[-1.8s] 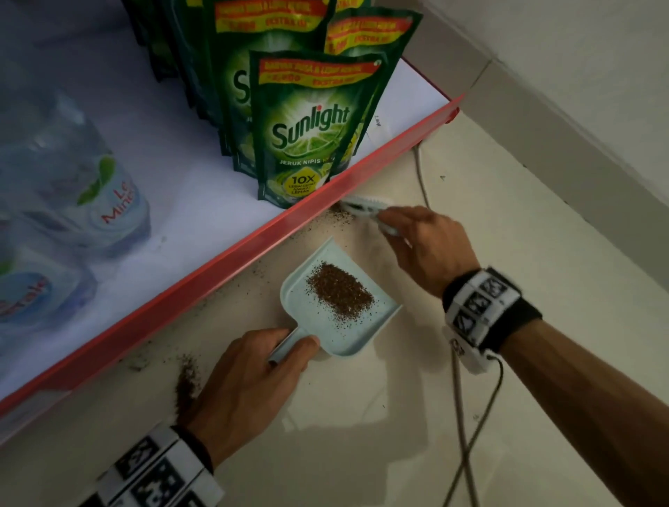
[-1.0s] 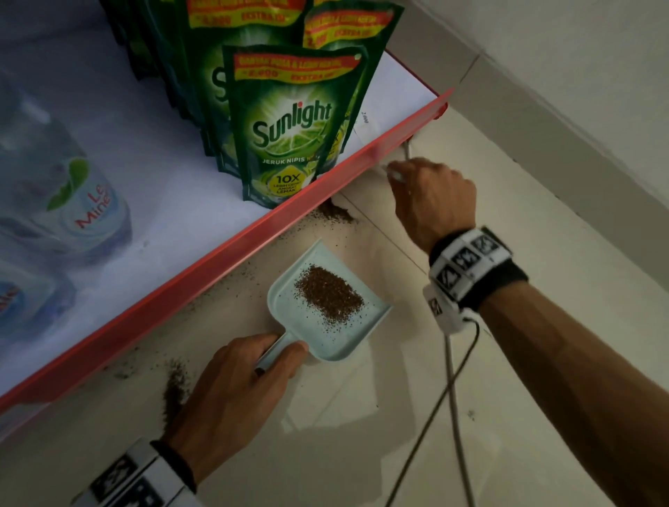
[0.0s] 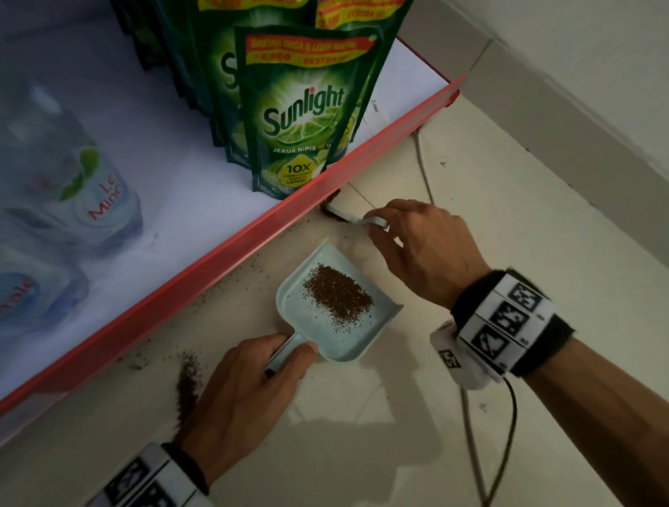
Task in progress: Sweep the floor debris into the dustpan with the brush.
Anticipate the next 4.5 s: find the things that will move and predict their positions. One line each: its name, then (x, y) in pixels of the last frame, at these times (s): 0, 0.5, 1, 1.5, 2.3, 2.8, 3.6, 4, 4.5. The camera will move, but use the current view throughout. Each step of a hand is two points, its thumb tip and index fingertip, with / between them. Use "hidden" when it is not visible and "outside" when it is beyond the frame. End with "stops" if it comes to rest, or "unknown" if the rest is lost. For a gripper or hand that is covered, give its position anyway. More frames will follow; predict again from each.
light blue dustpan: (333, 303) (329, 310) (321, 314) (301, 341) (288, 361) (279, 382) (264, 380) (214, 417) outside
small light blue hand brush: (349, 215) (348, 227) (362, 182) (387, 177) (320, 256) (387, 226) (303, 297) (271, 257) (314, 252)
left hand: (316, 350)/(285, 371) (313, 354)/(284, 376) (303, 364)/(276, 387) (281, 394)/(252, 420) (264, 418)/(237, 449) (253, 447)/(227, 478) (238, 434)/(218, 488) (187, 486)/outside outside
right hand: (369, 219)/(372, 227) (366, 229)/(379, 251) (370, 181)/(358, 181) (406, 180)/(395, 174) (337, 264)/(338, 262) (408, 231)/(413, 243) (334, 297)/(335, 300) (293, 263)/(286, 261) (340, 263)/(339, 261)

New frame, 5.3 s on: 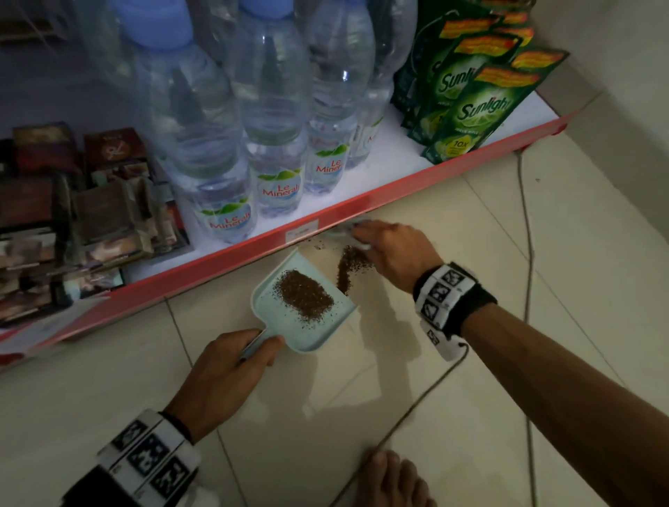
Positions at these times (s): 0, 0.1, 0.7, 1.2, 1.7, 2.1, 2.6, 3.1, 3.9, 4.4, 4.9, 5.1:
light blue dustpan: (300, 302) (300, 300) (285, 309) (295, 319) (300, 318) (298, 318) (301, 316) (288, 318) (288, 335) (291, 335) (295, 331) (297, 331)
small light blue hand brush: (343, 234) (341, 241) (342, 247) (313, 241) (389, 228) (421, 230) (418, 213) (356, 236) (360, 225) (377, 230) (385, 235) (420, 205)
left hand: (279, 336)/(264, 365) (280, 334)/(263, 363) (264, 347)/(253, 372) (276, 352)/(261, 385) (280, 350)/(266, 383) (279, 350)/(264, 385) (281, 351)/(268, 383) (270, 351)/(259, 387) (268, 368)/(257, 403) (273, 367)/(259, 402) (275, 363)/(262, 397) (277, 363)/(265, 395)
right hand: (362, 244)/(347, 234) (368, 249)/(356, 238) (366, 256)/(361, 254) (350, 246)/(317, 232) (408, 237)/(408, 241) (441, 240)/(437, 241) (437, 224)/(436, 229) (374, 236)/(369, 238) (386, 231)/(368, 218) (407, 238)/(396, 232) (410, 238)/(399, 234) (437, 210)/(434, 210)

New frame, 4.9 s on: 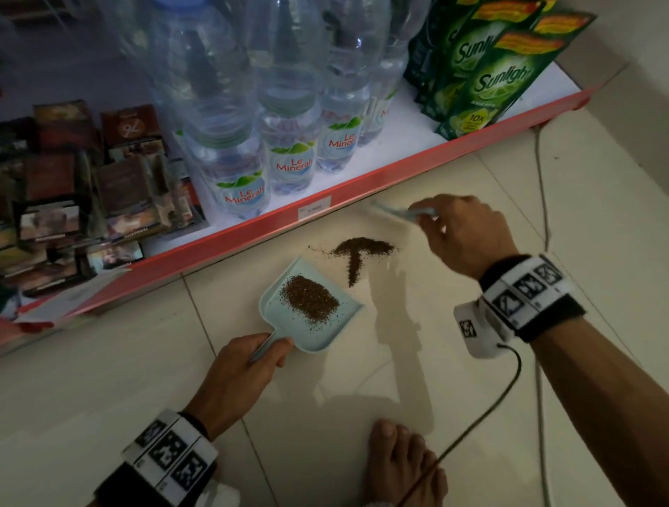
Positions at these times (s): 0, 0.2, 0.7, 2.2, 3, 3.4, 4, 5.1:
light blue dustpan: (307, 306) (309, 306) (302, 307) (275, 330) (277, 338) (286, 365) (288, 354) (243, 391)
small light blue hand brush: (397, 212) (433, 182) (410, 189) (308, 238) (363, 252) (180, 293) (302, 236) (137, 322)
left hand: (288, 336)/(276, 368) (290, 337)/(280, 367) (284, 338)/(275, 369) (259, 365)/(251, 400) (258, 375)/(246, 406) (266, 402)/(253, 435) (269, 390)/(254, 424) (218, 433)/(210, 466)
right hand: (422, 215)/(411, 211) (450, 187)/(447, 188) (427, 191)/(425, 193) (352, 250)/(319, 238) (413, 256)/(385, 244) (243, 288)/(201, 288) (346, 232)/(320, 225) (194, 301)/(163, 313)

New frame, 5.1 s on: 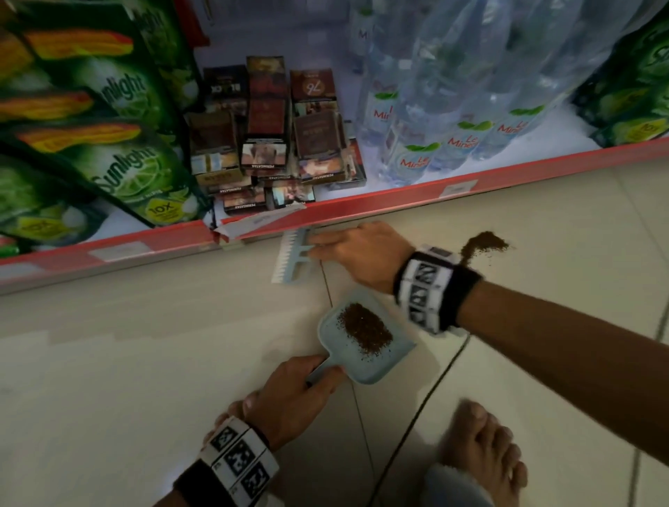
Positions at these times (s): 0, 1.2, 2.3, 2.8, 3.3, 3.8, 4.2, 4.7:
light blue dustpan: (363, 338) (386, 295) (427, 284) (424, 280) (423, 283) (418, 291) (439, 289) (543, 238)
small light blue hand brush: (293, 255) (432, 209) (565, 209) (553, 229) (521, 242) (458, 228) (549, 231) (617, 197)
left hand: (341, 366)/(326, 392) (367, 321)/(349, 343) (409, 307)/(387, 327) (402, 304)/(385, 327) (402, 307)/(385, 327) (396, 315)/(379, 338) (419, 311)/(399, 333) (519, 251)/(501, 268)
right hand: (347, 247)/(306, 254) (483, 216)/(451, 198) (591, 221)/(575, 219) (574, 235)/(564, 242) (543, 246)/(537, 253) (490, 232)/(464, 225) (577, 240)/(566, 228) (650, 199)/(638, 194)

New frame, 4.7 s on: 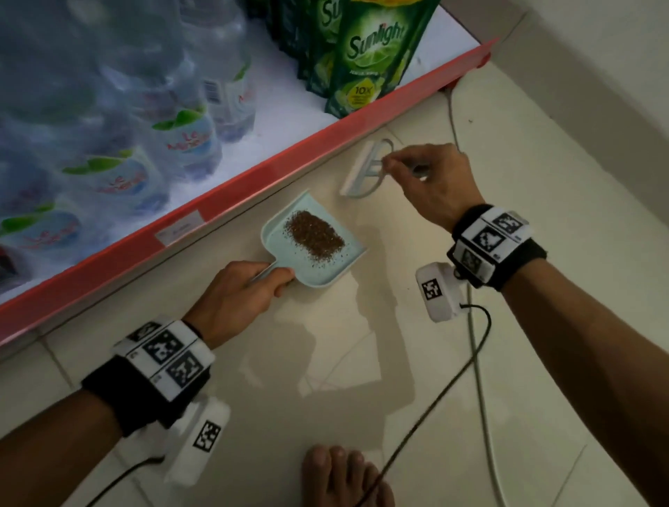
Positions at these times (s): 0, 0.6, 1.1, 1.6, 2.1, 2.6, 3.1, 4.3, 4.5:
light blue dustpan: (309, 243) (321, 208) (276, 251) (255, 263) (270, 268) (258, 292) (221, 310) (165, 347) (146, 349)
small light blue hand brush: (368, 168) (378, 136) (401, 129) (355, 166) (336, 216) (337, 225) (309, 191) (282, 197) (213, 264)
left hand: (291, 266)/(277, 295) (305, 229)/(297, 256) (258, 279)/(249, 311) (236, 295)/(224, 329) (250, 299)/(238, 332) (236, 327)/(224, 362) (198, 351)/(188, 389) (141, 392)/(130, 439) (123, 398)/(115, 442)
right hand: (392, 163)/(386, 159) (381, 133)/(374, 135) (400, 127)/(391, 120) (371, 166)/(361, 163) (355, 210)/(346, 210) (356, 222)/(350, 226) (326, 198)/(322, 201) (279, 198)/(281, 199) (249, 272)/(229, 268)

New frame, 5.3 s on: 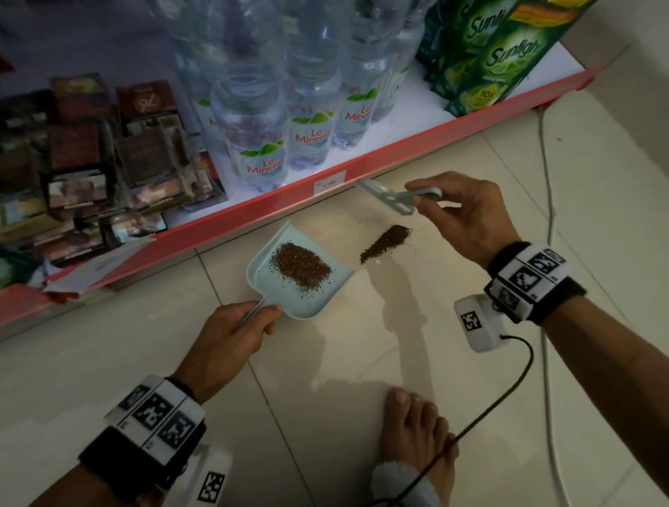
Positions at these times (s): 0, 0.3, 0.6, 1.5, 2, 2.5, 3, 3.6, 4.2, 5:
light blue dustpan: (297, 273) (296, 269) (305, 273) (309, 271) (309, 273) (296, 287) (296, 292) (292, 302) (302, 298) (321, 289)
small light blue hand brush: (389, 195) (455, 190) (464, 206) (445, 205) (440, 224) (381, 218) (384, 223) (297, 219) (346, 199) (424, 220)
left hand: (277, 305)/(266, 337) (276, 303)/(264, 335) (284, 305)/(272, 338) (289, 303)/(276, 333) (294, 309)/(283, 340) (267, 320)/(256, 353) (277, 326)/(266, 357) (274, 336)/(265, 365) (284, 329)/(271, 359) (302, 321)/(287, 350)
right hand: (418, 198)/(408, 188) (464, 168)/(458, 168) (495, 189)/(491, 184) (458, 193)/(461, 206) (454, 207)/(461, 224) (406, 217)/(404, 226) (417, 224)/(407, 221) (340, 216)/(313, 210) (393, 192)/(367, 192) (443, 227)/(446, 238)

